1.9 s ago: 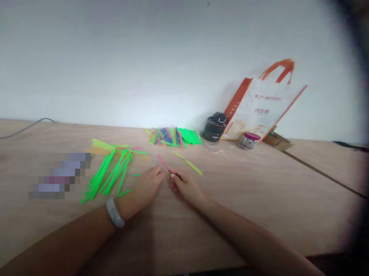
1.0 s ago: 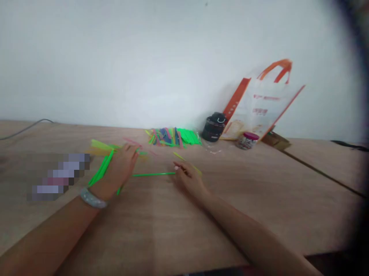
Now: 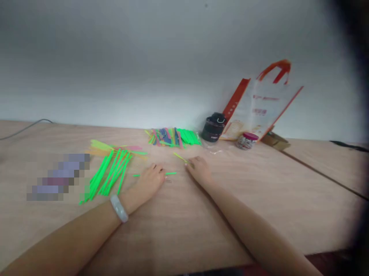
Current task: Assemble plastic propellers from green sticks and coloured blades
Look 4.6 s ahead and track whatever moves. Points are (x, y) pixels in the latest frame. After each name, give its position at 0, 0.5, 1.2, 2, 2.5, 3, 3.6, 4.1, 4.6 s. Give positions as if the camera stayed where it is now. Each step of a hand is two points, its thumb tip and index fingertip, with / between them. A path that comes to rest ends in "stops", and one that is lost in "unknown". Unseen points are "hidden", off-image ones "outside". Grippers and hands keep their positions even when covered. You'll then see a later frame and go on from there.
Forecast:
yellow propeller blade: (186, 161) (182, 162) (172, 168) (171, 168) (122, 141) (117, 142) stops
left hand: (165, 177)/(164, 176) (167, 175)/(170, 173) (164, 175)/(170, 173) (160, 176)/(168, 175) (118, 148)/(120, 149) (147, 160)/(145, 160) (159, 191)/(162, 184) stops
right hand: (187, 164)/(188, 163) (184, 163)/(180, 164) (174, 170)/(168, 171) (173, 172)/(166, 168) (173, 170)/(168, 167) (172, 174)/(167, 173) (163, 192)/(159, 189) stops

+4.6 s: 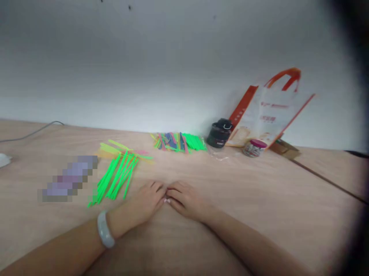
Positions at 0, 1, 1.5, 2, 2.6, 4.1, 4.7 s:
yellow propeller blade: (126, 148) (126, 148) (126, 150) (157, 160) (177, 182) (189, 166) (189, 169)
pink propeller blade: (138, 153) (138, 153) (138, 153) (138, 153) (138, 153) (142, 153) (179, 176)
green plastic stick: hidden hidden hidden (134, 174) (150, 196) (154, 189) (154, 189)
green plastic stick: (117, 173) (117, 173) (117, 173) (117, 173) (117, 173) hidden (153, 184)
left hand: (165, 199)/(168, 194) (143, 162)/(143, 160) (126, 157)/(124, 160) (147, 167)/(147, 166) (168, 188)/(171, 188) (132, 156)/(127, 157) (167, 180)/(170, 178)
right hand: (169, 200)/(166, 196) (172, 199)/(167, 196) (172, 200)/(167, 197) (179, 178)/(174, 184) (173, 184)/(174, 186) (189, 169)/(186, 169) (183, 171)/(178, 179)

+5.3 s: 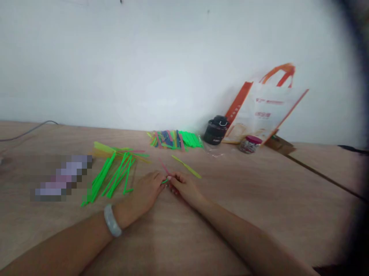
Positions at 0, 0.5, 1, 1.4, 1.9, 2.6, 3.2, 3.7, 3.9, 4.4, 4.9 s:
pink propeller blade: (170, 177) (170, 177) (177, 166) (177, 166) (185, 167) stops
pink propeller blade: hidden hidden hidden (134, 153) (133, 153) (170, 174) (168, 179) (168, 180) (168, 180) (182, 173) (177, 168)
green plastic stick: (114, 176) (114, 176) (114, 176) (114, 176) (126, 180) (146, 187) (141, 193) (140, 194) (142, 193) (147, 190) (145, 194)
left hand: (165, 184)/(166, 182) (164, 181)/(165, 184) (166, 186)/(167, 181) (159, 182)/(162, 181) (134, 158)/(130, 157) (159, 179)/(165, 176) (163, 185)/(165, 186) (162, 184)/(163, 187) (162, 183)/(163, 186) (164, 182)/(162, 188) (158, 187)/(165, 179)
right hand: (168, 177)/(169, 182) (167, 177)/(170, 182) (181, 166)/(179, 166) (182, 167)/(182, 168) (182, 166)/(181, 167) (173, 169)/(169, 176) (167, 179)/(168, 184) (166, 179)/(168, 184) (166, 178)/(168, 183) (178, 168)/(177, 172) (179, 171)/(178, 171)

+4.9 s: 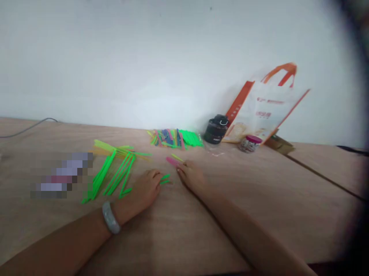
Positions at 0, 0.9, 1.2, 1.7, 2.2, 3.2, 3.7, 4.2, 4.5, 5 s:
pink propeller blade: (178, 166) (186, 167) stops
green propeller blade: (130, 151) (128, 150) (145, 148) (174, 173) (170, 175) (170, 175) (171, 173) (180, 166) stops
green plastic stick: (116, 174) hidden hidden (148, 186) (145, 189) (146, 189) (144, 190) (141, 202) (144, 193) (147, 191)
left hand: (158, 184)/(165, 176) (129, 158)/(128, 157) (140, 157)/(142, 151) (166, 184)/(170, 181) (165, 183)/(166, 182) (165, 182)/(166, 183) (166, 177)/(162, 186) (166, 177)/(164, 188) (165, 186)/(170, 186) (160, 185)/(166, 180)
right hand: (179, 169)/(178, 169) (175, 172)/(172, 173) (176, 168)/(173, 170) (171, 173)/(174, 182) (168, 176)/(170, 184) (167, 175)/(171, 184) (169, 173)/(172, 182) (183, 160)/(179, 168) (179, 165)/(176, 166) (181, 168)/(178, 165)

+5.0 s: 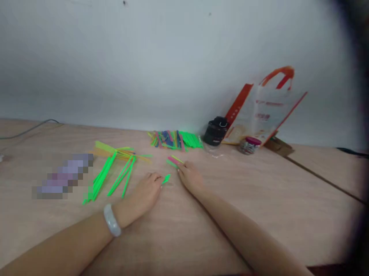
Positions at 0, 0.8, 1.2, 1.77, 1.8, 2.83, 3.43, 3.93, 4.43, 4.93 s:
orange propeller blade: hidden (136, 158) (136, 158) (136, 158) (136, 158) (135, 159) (172, 172) (168, 182) (169, 181) (172, 177)
green plastic stick: (120, 176) (120, 176) (120, 176) (120, 176) (120, 176) hidden (148, 185) (144, 193) stops
left hand: (160, 186)/(166, 181) (161, 187)/(165, 183) (158, 187)/(165, 181) (159, 186)/(164, 184) (159, 186)/(164, 184) (129, 160)/(130, 158) (161, 180)/(167, 175) (164, 184)/(163, 186) (165, 181)/(164, 184) (168, 176)/(164, 185)
right hand: (180, 170)/(177, 167) (177, 173)/(175, 175) (176, 177)/(172, 178) (176, 181)/(174, 183) (176, 182)/(174, 183) (177, 182)/(172, 182) (176, 168)/(172, 178) (166, 182)/(167, 186) (168, 178)/(169, 184) (169, 176)/(170, 181)

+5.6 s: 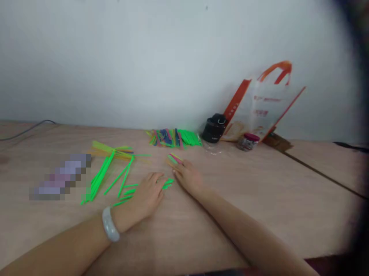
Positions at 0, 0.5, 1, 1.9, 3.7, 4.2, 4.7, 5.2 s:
green propeller blade: (135, 155) (135, 155) (135, 155) (170, 174) (173, 167) (179, 165) (182, 167) (182, 167)
green plastic stick: (125, 177) (125, 177) (125, 179) (143, 188) (145, 191) (148, 188) (148, 188) hidden
orange propeller blade: hidden hidden hidden (138, 158) (138, 158) (139, 160) (145, 163) (172, 176)
green plastic stick: (118, 177) (118, 177) (118, 177) (118, 177) (118, 177) (124, 178) (128, 182) (148, 184)
left hand: (161, 190)/(168, 181) (163, 186)/(169, 184) (132, 163)/(130, 160) (163, 183)/(166, 182) (161, 188)/(166, 180) (147, 171)/(150, 168) (136, 169)/(143, 165) (160, 181)/(165, 177)
right hand: (175, 170)/(173, 167) (177, 168)/(176, 168) (173, 175)/(170, 177) (167, 175)/(170, 184) (176, 171)/(169, 165) (176, 172)/(172, 172) (173, 179)/(165, 179) (171, 170)/(169, 177)

